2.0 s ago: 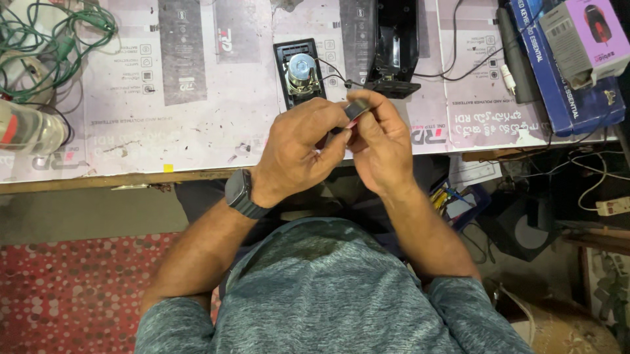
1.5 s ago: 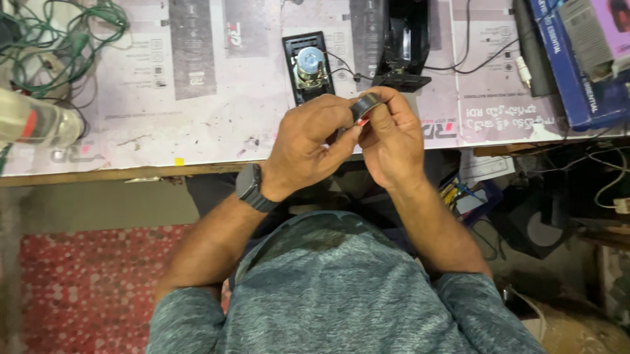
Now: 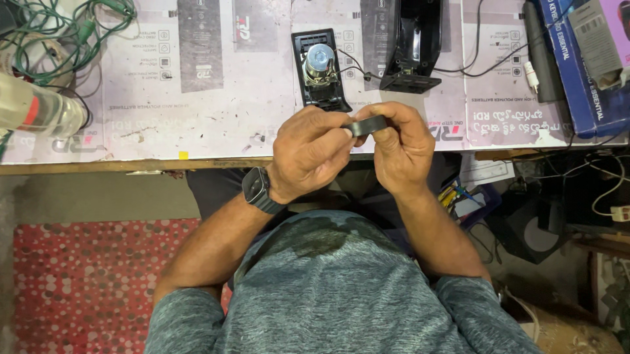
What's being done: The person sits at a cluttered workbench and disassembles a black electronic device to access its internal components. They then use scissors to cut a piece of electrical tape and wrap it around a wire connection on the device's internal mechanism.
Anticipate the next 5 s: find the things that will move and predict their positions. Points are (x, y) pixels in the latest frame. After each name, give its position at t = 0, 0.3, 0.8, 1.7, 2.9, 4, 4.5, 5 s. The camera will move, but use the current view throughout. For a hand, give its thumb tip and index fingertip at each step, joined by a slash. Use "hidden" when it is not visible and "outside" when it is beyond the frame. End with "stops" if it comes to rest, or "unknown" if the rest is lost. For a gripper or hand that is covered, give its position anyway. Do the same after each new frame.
black electrical tape roll: (365, 126) (368, 129) (365, 129) (363, 136) (359, 137) (361, 143) (359, 148) (364, 150)
left hand: (353, 138)/(348, 132) (346, 143)/(358, 127) (359, 149)/(358, 131) (353, 153)/(350, 141) (355, 161)/(334, 157) (356, 168)/(353, 158) (354, 174)/(331, 170) (359, 178)/(357, 161)
right hand: (383, 132)/(377, 109) (372, 136)/(369, 114) (376, 130)/(369, 114) (384, 137)/(367, 121) (385, 131)/(363, 123) (386, 137)/(363, 131) (385, 139)/(361, 136) (391, 141)/(367, 135)

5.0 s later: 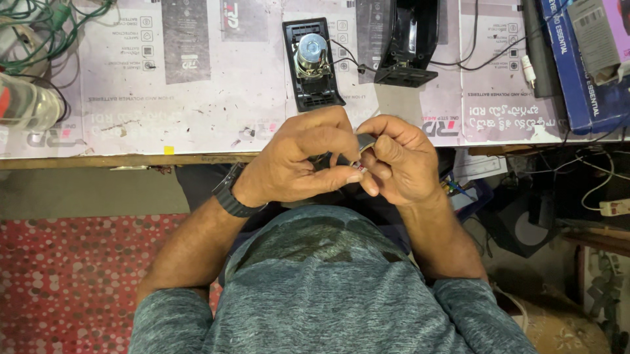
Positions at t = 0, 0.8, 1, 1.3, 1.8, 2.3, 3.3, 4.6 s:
black electrical tape roll: (362, 147) (362, 150) (375, 145) (379, 145) (373, 148) (366, 155) (364, 154) (364, 170)
left hand: (357, 176)/(356, 158) (364, 182)/(325, 169) (364, 167)/(351, 144) (350, 150)/(349, 133) (350, 151)/(347, 140) (341, 152)/(344, 146) (342, 156)/(340, 146) (361, 188)/(364, 172)
right hand: (389, 138)/(365, 131) (390, 137)/(366, 135) (402, 153)/(386, 134) (386, 169)/(392, 142) (370, 170)/(386, 149) (364, 174)/(374, 154) (361, 174)/(375, 152) (390, 157)/(367, 143)

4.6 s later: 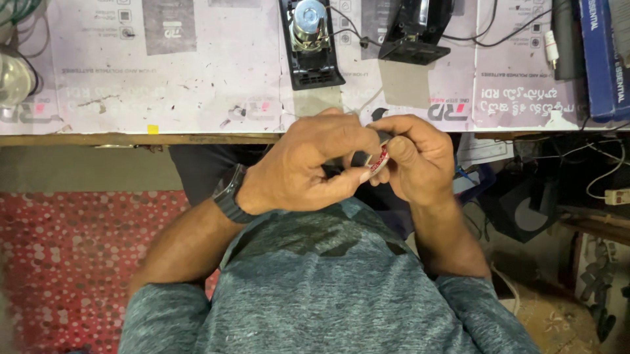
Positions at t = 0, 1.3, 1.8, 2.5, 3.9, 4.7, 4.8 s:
left hand: (369, 174)/(373, 158) (349, 165)/(342, 162) (318, 160)/(331, 157) (360, 191)/(358, 174) (364, 189)/(370, 165) (363, 192)/(373, 175) (363, 189)/(360, 183)

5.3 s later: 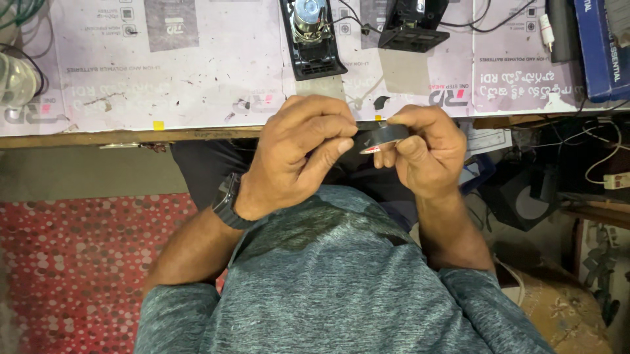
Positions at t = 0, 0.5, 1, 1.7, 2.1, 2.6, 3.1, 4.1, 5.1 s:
black electrical tape roll: (383, 138) (373, 136) (367, 140) (375, 134) (371, 142) (381, 138) (384, 122) (365, 122) (343, 119)
left hand: (352, 143)/(350, 129) (348, 140)/(344, 130) (339, 142)/(330, 135) (353, 139)/(346, 132) (343, 143)/(334, 140) (349, 126)/(347, 133) (307, 106)/(309, 115) (331, 125)/(355, 97) (303, 125)/(291, 130)
right hand: (411, 143)/(398, 123) (377, 147)/(385, 124) (372, 151)/(376, 128) (379, 142)/(383, 124) (381, 150)/(379, 132) (403, 154)/(396, 130) (398, 141)/(396, 125) (371, 137)/(375, 118) (352, 123)/(360, 107)

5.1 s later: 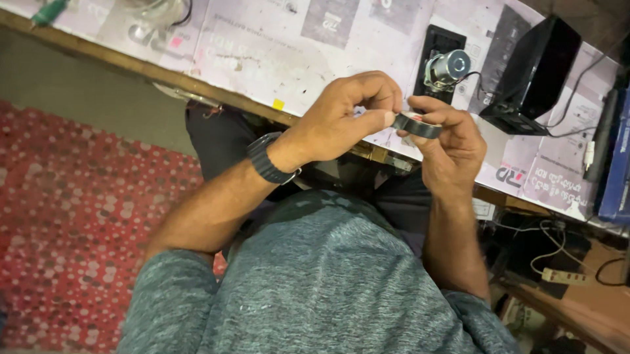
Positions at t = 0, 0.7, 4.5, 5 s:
black electrical tape roll: (418, 125) (414, 125) hidden outside
left hand: (386, 118)/(371, 119) (378, 104)/(375, 112) (341, 7)/outside (268, 15)/(272, 20)
right hand: (415, 131)/(429, 119) (406, 143)/(418, 125) unknown

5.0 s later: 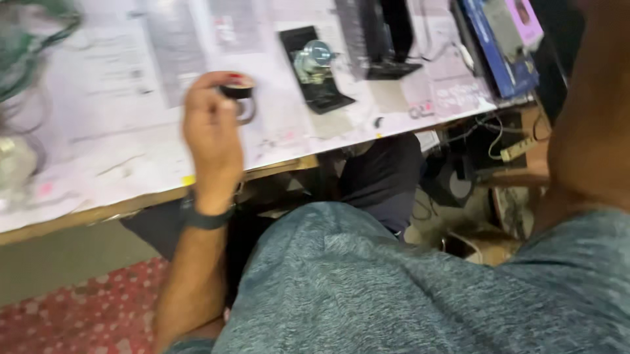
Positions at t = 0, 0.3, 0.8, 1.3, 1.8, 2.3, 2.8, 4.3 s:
black electrical tape roll: (235, 87) (248, 108) (438, 84) (485, 94) (514, 166) (521, 176) (535, 161) (500, 181)
pink-handled scissors: hidden (501, 110) (481, 147) (529, 185) (506, 163) (550, 171) (480, 215) (518, 220)
left hand: (226, 101)/(230, 104) (225, 131)/(227, 132) (412, 99)/(396, 104) (445, 99)/(448, 108) (489, 138)/(495, 148) (498, 147)/(502, 161) (514, 139)/(514, 151) (481, 165)/(483, 174)
right hand: (465, 48)/(468, 35) (513, 116)/(513, 112) (471, 169)/(480, 161) (538, 184)/(542, 185) (481, 176)/(541, 159) (522, 191)/(531, 168) (484, 239)/(465, 218) (494, 232)/(514, 226)

